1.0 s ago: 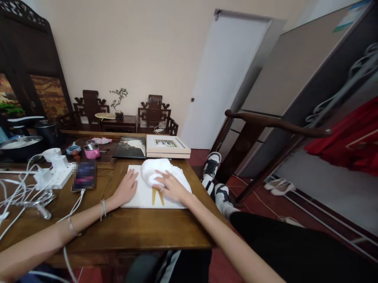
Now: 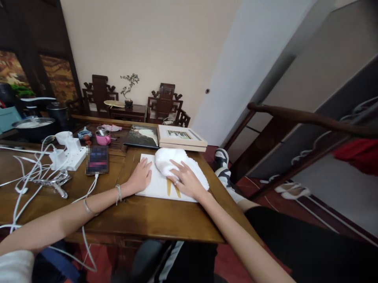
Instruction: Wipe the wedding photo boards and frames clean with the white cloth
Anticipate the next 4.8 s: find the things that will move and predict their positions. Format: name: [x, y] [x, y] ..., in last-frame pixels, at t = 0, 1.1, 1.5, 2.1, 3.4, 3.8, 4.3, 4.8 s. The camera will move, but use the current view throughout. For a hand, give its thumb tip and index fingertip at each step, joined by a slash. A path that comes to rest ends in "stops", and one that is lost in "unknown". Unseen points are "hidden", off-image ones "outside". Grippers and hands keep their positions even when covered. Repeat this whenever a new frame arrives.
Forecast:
white cloth: [177, 164] [178, 158] [180, 176] [194, 170] [188, 167] [166, 169] [201, 176] [193, 171]
small white wedding photo board: [163, 179] [163, 179] [163, 179] [163, 179] [163, 179] [163, 179] [174, 181] [200, 184]
left hand: [150, 170]/[152, 163] [150, 168]/[152, 161] [147, 169]/[152, 161] [145, 169]/[150, 161] [147, 171]/[151, 161] [145, 163]/[147, 153] [145, 164]/[146, 155] [152, 138]/[154, 125]
right hand: [169, 176]/[166, 176] [170, 169]/[165, 168] [185, 191]/[176, 193] [187, 182]/[180, 182] [187, 179]/[180, 179] [165, 187]/[156, 184] [192, 192]/[193, 192] [182, 191]/[183, 190]

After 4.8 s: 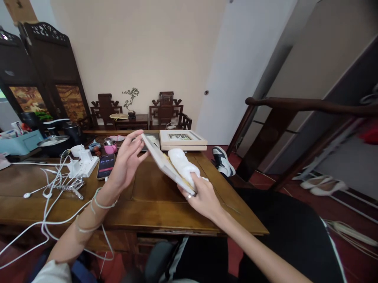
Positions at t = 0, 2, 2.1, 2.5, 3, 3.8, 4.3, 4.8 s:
white cloth: [184, 165] [207, 188] stops
small white wedding photo board: [168, 164] hidden [153, 164] [151, 168] [160, 142] [147, 147] [133, 160] [136, 154]
large dark bridal photo board: [152, 142] [152, 142] [152, 142] [152, 142] [145, 147] [140, 168] [136, 184] [133, 179]
right hand: [180, 185]/[181, 184] [209, 184]/[209, 187] [199, 182]/[197, 181] [184, 179]/[156, 167] [190, 152]/[167, 137] [173, 154]/[152, 146] [153, 166]/[138, 161] [148, 159]/[140, 152]

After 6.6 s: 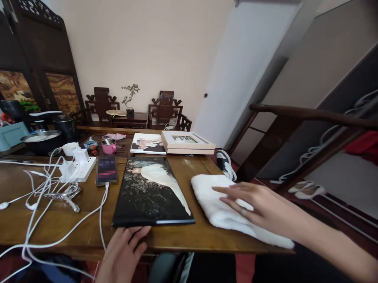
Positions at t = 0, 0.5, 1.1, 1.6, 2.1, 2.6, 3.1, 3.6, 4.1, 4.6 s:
white cloth: [224, 204] [231, 200] [238, 201] [227, 197] [231, 197] [231, 195] [233, 185] [225, 190] [201, 171] [202, 180]
large dark bridal photo board: [152, 189] [193, 216] [225, 251] [209, 248] [205, 250] [206, 242] outside [217, 218] [211, 204] [211, 204]
left hand: [127, 227]/[131, 224] [149, 225]/[142, 212] [147, 233]/[149, 226] [162, 243]/[154, 227] [161, 242]/[156, 228] [164, 245]/[156, 225] [161, 228]/[165, 226] [168, 179]/[157, 184] [161, 173]/[145, 177] [166, 183]/[162, 173]
right hand: [226, 198]/[214, 193] [235, 230]/[224, 217] [243, 223]/[220, 206] [252, 227]/[218, 210] [240, 219]/[214, 204] [238, 219]/[212, 201] [264, 214]/[238, 201] [239, 218]/[218, 209] [202, 186]/[188, 180] [208, 198]/[194, 194]

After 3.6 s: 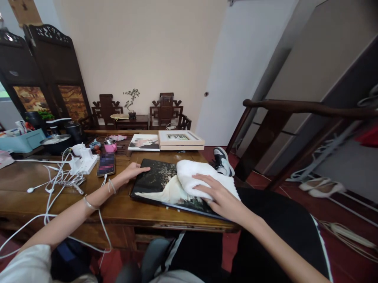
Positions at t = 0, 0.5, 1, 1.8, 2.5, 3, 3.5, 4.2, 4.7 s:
white cloth: [201, 178] [185, 164] [184, 171] [196, 178] [196, 184] [196, 161] [192, 171] [195, 187] [180, 174]
large dark bridal photo board: [171, 187] [167, 175] stops
left hand: [153, 169]/[146, 174] [150, 166]/[138, 171] [153, 174]/[152, 166] [154, 172]/[156, 170] [153, 172]/[155, 169] [153, 171]/[155, 168] [153, 172]/[155, 168] [153, 170]/[155, 167] [150, 168]/[152, 165]
right hand: [208, 198]/[192, 192] [184, 176]/[173, 171] [187, 185]/[176, 182] [198, 194]/[185, 191] [205, 209]/[189, 205] [195, 170]/[188, 166] [196, 184]/[185, 180] [209, 212]/[189, 206] [180, 190]/[170, 187]

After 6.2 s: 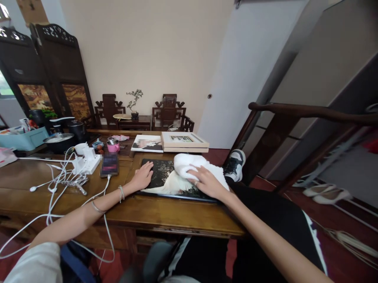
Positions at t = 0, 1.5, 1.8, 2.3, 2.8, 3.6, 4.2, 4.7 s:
white cloth: [196, 167] [200, 175] [199, 179] [199, 187] [195, 160] [184, 162] [184, 162] [181, 184]
right hand: [191, 179]/[184, 176] [201, 191]/[190, 186] [201, 197]/[193, 192] [201, 210]/[194, 205] [185, 166]/[182, 164] [175, 168]/[173, 165] [177, 168]/[174, 165] [184, 206]/[177, 206]

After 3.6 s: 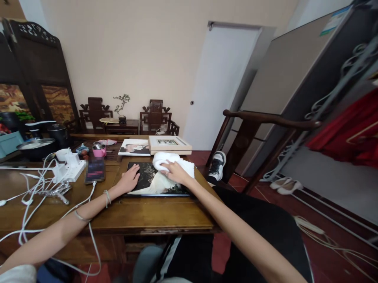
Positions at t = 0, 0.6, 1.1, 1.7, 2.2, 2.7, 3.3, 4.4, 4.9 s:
white cloth: [170, 164] [170, 164] [167, 186] [154, 182] [166, 166] [172, 161] [180, 168] [177, 176] [175, 160]
left hand: [139, 174]/[141, 168] [139, 174]/[142, 169] [140, 174]/[142, 169] [136, 165]/[140, 161] [143, 176]/[146, 169] stops
right hand: [162, 171]/[159, 168] [163, 171]/[160, 168] [170, 206]/[164, 207] [150, 202]/[140, 200] [160, 164]/[157, 161] [165, 166]/[162, 163] [179, 176]/[176, 175] [176, 193]/[168, 191] [176, 169]/[169, 167]

